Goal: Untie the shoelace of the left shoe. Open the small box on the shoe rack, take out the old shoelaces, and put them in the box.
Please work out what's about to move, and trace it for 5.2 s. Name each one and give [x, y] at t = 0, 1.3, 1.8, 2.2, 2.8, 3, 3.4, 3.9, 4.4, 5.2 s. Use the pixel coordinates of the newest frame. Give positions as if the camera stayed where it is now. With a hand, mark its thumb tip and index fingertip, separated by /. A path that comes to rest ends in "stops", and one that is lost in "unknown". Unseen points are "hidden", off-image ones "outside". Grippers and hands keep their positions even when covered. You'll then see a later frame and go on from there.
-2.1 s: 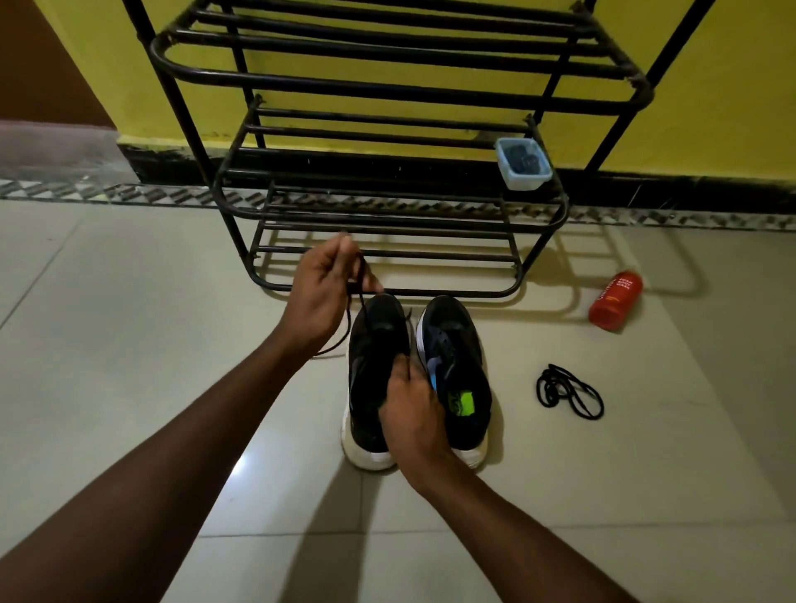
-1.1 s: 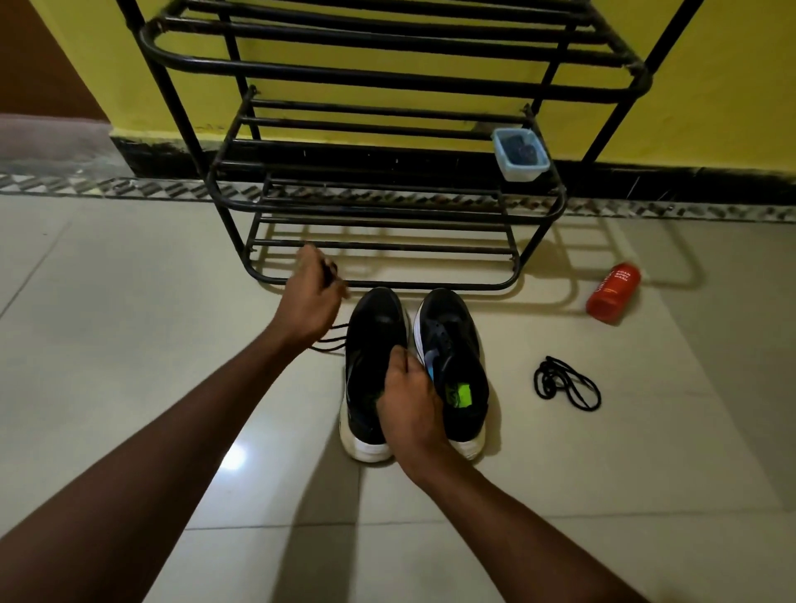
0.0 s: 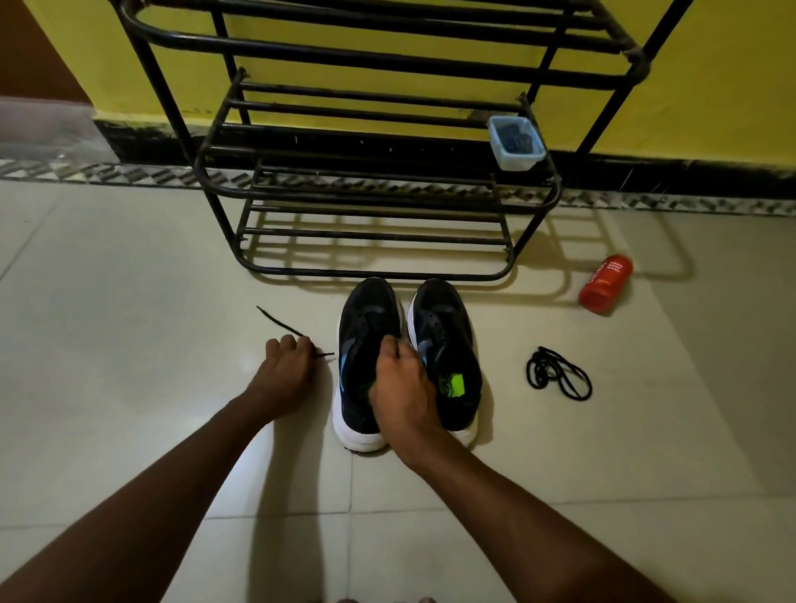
black shoelace: [296, 336] [492, 314] [556, 368] [553, 370] [556, 364] [559, 366] stops
small white plastic box: [516, 147] [516, 147] [516, 147] [516, 147] [516, 147] [516, 147] [516, 147] [518, 145] [502, 170] [409, 271]
translucent blue lid: [516, 138] [516, 138] [516, 138] [516, 138] [516, 138] [516, 138] [516, 138] [518, 137] [504, 163] [413, 268]
left hand: [304, 359]/[302, 358] [527, 269]/[520, 280] [581, 351]/[573, 356] [553, 358]/[559, 347] [556, 360]/[543, 332] [551, 333]/[541, 309] [510, 249]/[500, 229] [511, 138]/[514, 119] [493, 173]/[496, 155] [387, 232]/[436, 247]
right hand: [385, 369]/[389, 334] [521, 345]/[513, 343] [588, 384]/[585, 380] [593, 388]/[582, 385] [596, 382]/[599, 369] [585, 351]/[589, 337] [558, 250]/[559, 242] [548, 144]/[542, 134] [531, 169]/[532, 164] [425, 277]/[445, 247]

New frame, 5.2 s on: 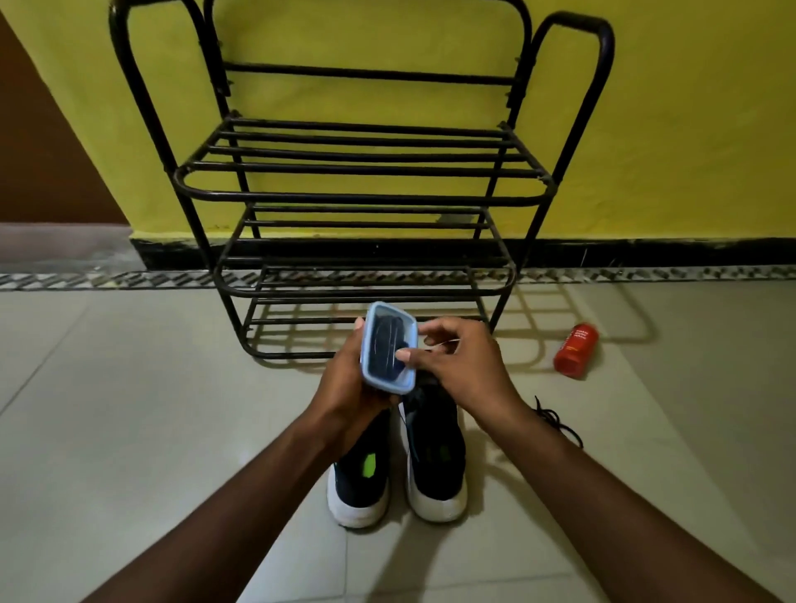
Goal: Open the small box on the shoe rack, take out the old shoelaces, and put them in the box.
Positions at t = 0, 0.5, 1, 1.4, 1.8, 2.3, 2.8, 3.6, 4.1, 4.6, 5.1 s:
small white plastic box: [388, 349] [399, 381] [395, 415] [382, 425] [268, 402] [229, 439] [244, 448] [230, 455] [232, 460] [223, 466] [234, 448]
translucent blue lid: [391, 347] [402, 379] [401, 412] [387, 421] [318, 452] [263, 509] [269, 506] [269, 506] [269, 506] [256, 510] [269, 470]
bundle of black shoelaces: hidden hidden hidden hidden [268, 399] [230, 436] [247, 444] [273, 404] [275, 420] [283, 419] [283, 419]
left hand: [365, 320]/[407, 329] [389, 353]/[410, 356] [388, 369]/[407, 387] [368, 390]/[389, 408] [258, 401]/[270, 392] [222, 441]/[224, 429] [215, 429]/[246, 431] [206, 438]/[228, 445] [203, 447]/[225, 452] [187, 452]/[210, 457] [226, 447]/[235, 437]
right hand: [398, 354]/[413, 329] [406, 382]/[421, 355] [404, 398]/[397, 362] [389, 409]/[384, 372] [344, 437]/[342, 429] [346, 540]/[314, 533] [259, 461]/[257, 434] [279, 406]/[274, 395] [295, 424]/[281, 404] [272, 524]/[282, 474] [290, 470]/[289, 453]

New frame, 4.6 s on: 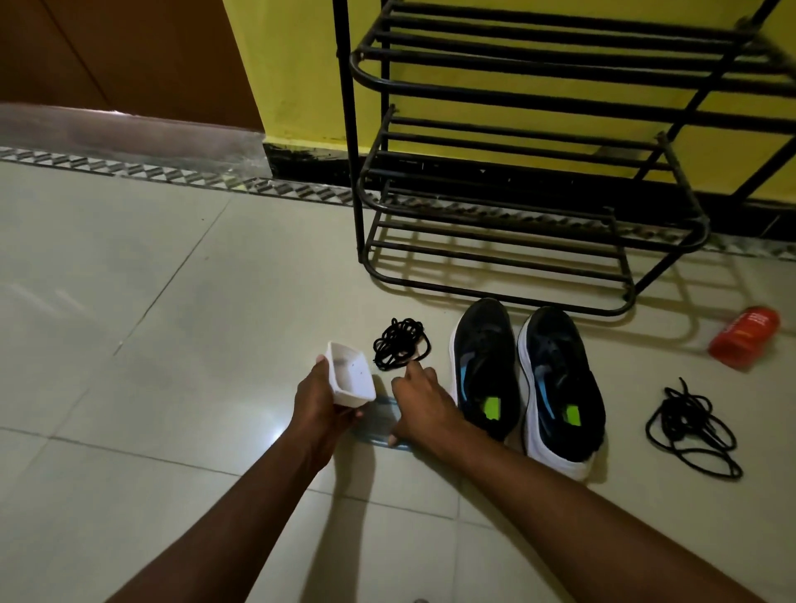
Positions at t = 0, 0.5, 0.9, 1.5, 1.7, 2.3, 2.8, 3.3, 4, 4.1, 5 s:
black shoelace: [685, 416] [685, 416] [685, 416] [685, 416] [685, 416] [685, 416] [685, 416] [685, 416] [694, 440] [704, 438] [703, 487]
black shoelace: [699, 445] [699, 445] [699, 445] [699, 445] [699, 445] [699, 445] [699, 445] [699, 445] [703, 448] [714, 449] [711, 501]
small white plastic box: [351, 375] [371, 363] [518, 375] [712, 479] [739, 506] [739, 538] [717, 519] [727, 517] stops
translucent blue lid: [382, 423] [409, 391] [600, 379] outside outside outside outside stops
left hand: [327, 356]/[341, 365] [365, 359]/[375, 352] [505, 344]/[529, 360] [662, 452]/[669, 454] [680, 469]/[691, 474] [704, 507]/[686, 503] [632, 440]/[644, 425] [656, 444]/[667, 432] [673, 434]/[679, 432] [674, 435]/[687, 433] [688, 475]/[689, 471]
right hand: [392, 438]/[402, 395] [418, 394]/[417, 378] [577, 370]/[578, 351] [760, 501]/[784, 501] [784, 533]/outside outside [711, 512]/[731, 491] [725, 478]/[746, 461] [721, 457]/[709, 444] [731, 454]/[716, 437] [741, 503]/[721, 493]

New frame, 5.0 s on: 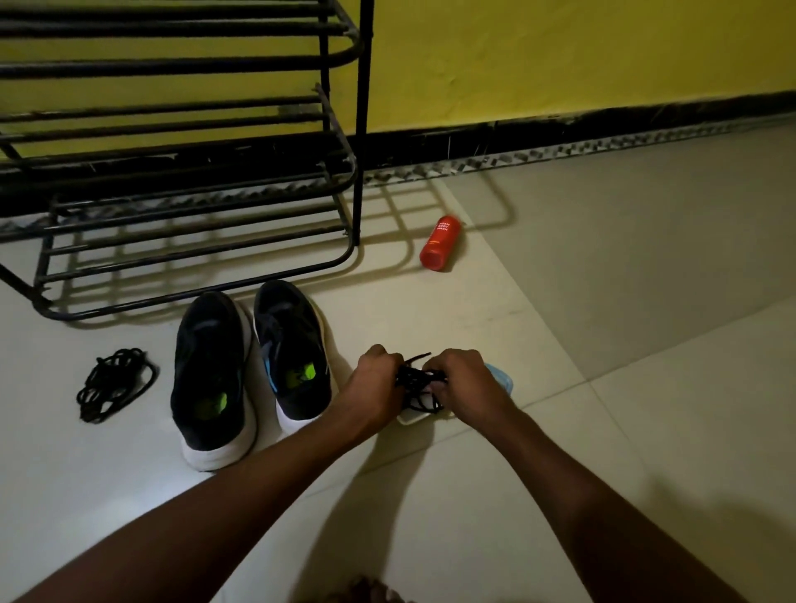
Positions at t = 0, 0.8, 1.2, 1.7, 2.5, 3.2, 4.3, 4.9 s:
black shoelace: [418, 380] [430, 385] [416, 387] [424, 387] [422, 384] [419, 390] [420, 391] [433, 388]
small white plastic box: [417, 408] [417, 408] [417, 408] [417, 408] [417, 408] [421, 391] [420, 390] [434, 387]
left hand: [396, 379]/[401, 374] [438, 393]/[434, 388] [401, 408]/[414, 385] [416, 399]/[420, 402] [399, 413]/[431, 391] [403, 397]/[405, 398] [404, 395]/[410, 390] [416, 397]/[436, 370]
right hand: [437, 381]/[428, 379] [444, 395]/[440, 382] [435, 385]/[428, 385] [458, 370]/[442, 371] [429, 364]/[417, 366] [442, 388]/[435, 389] [435, 383]/[420, 381] [470, 384]/[481, 358]

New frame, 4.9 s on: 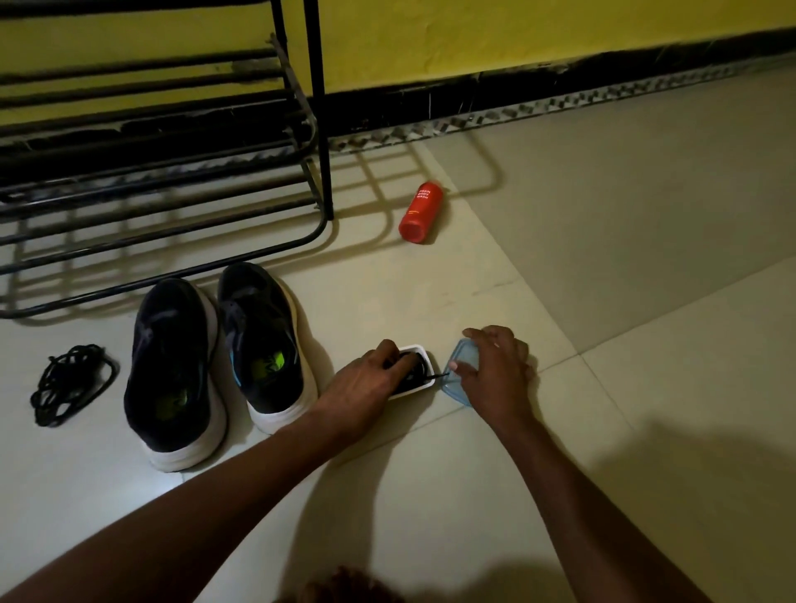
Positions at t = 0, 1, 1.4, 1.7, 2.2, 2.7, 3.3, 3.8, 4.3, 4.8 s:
black shoelace: [412, 372] [409, 365] [405, 366] [400, 370] [388, 379] hidden hidden hidden hidden hidden
black shoelace: [412, 374] [409, 368] [405, 369] [400, 372] [388, 382] hidden hidden hidden hidden hidden
small white plastic box: [412, 372] [409, 367] [406, 368] [400, 371] [389, 380] [398, 376] [395, 378] [400, 377] [403, 378] [400, 339]
translucent blue lid: [463, 370] [461, 351] [445, 356] [433, 363] [417, 368] [400, 371] [393, 375] [397, 374] [399, 376] [392, 340]
left hand: [395, 382]/[415, 352] [390, 383]/[403, 381] [387, 379]/[393, 375] [390, 379]/[390, 369] [368, 370]/[367, 367] [358, 370]/[370, 364] [367, 372]/[372, 356] [387, 395]/[378, 361] [385, 392]/[378, 372] [375, 351]/[377, 320]
right hand: [454, 364]/[465, 336] [459, 341]/[461, 330] [437, 353]/[437, 339] [426, 363]/[429, 349] [398, 381]/[414, 350] [379, 407]/[414, 341] [384, 407]/[410, 346] [418, 383]/[413, 334] [424, 375]/[417, 351] [421, 333]/[429, 326]

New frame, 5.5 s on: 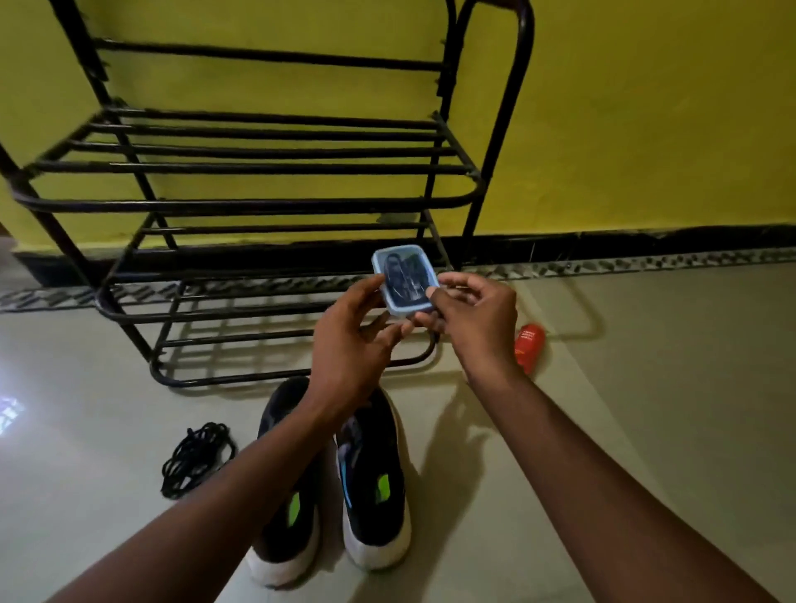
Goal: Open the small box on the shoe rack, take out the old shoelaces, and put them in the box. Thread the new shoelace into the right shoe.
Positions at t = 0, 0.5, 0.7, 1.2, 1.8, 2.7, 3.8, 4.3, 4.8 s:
small white plastic box: [405, 283] [392, 239] [395, 247] stops
translucent blue lid: [405, 279] [392, 235] stops
bundle of black shoelaces: [197, 459] [197, 459] [197, 459] [197, 459] [197, 459] [206, 450] [190, 456] [197, 376] [186, 410]
left hand: [409, 325]/[385, 275] [378, 252]/[380, 230] [383, 261]/[383, 249] [388, 260]/[384, 235] [283, 385]/[282, 381] [168, 500]/[176, 486] [78, 396]/[78, 385] [89, 401]/[96, 401] [123, 385]/[129, 382]
right hand: [434, 292]/[437, 283] [402, 250]/[404, 250] [405, 259]/[404, 255] [421, 258]/[424, 248] [328, 356]/[322, 352] [224, 462]/[223, 460] [147, 349]/[151, 359] [268, 362]/[255, 371] [182, 429]/[199, 384]

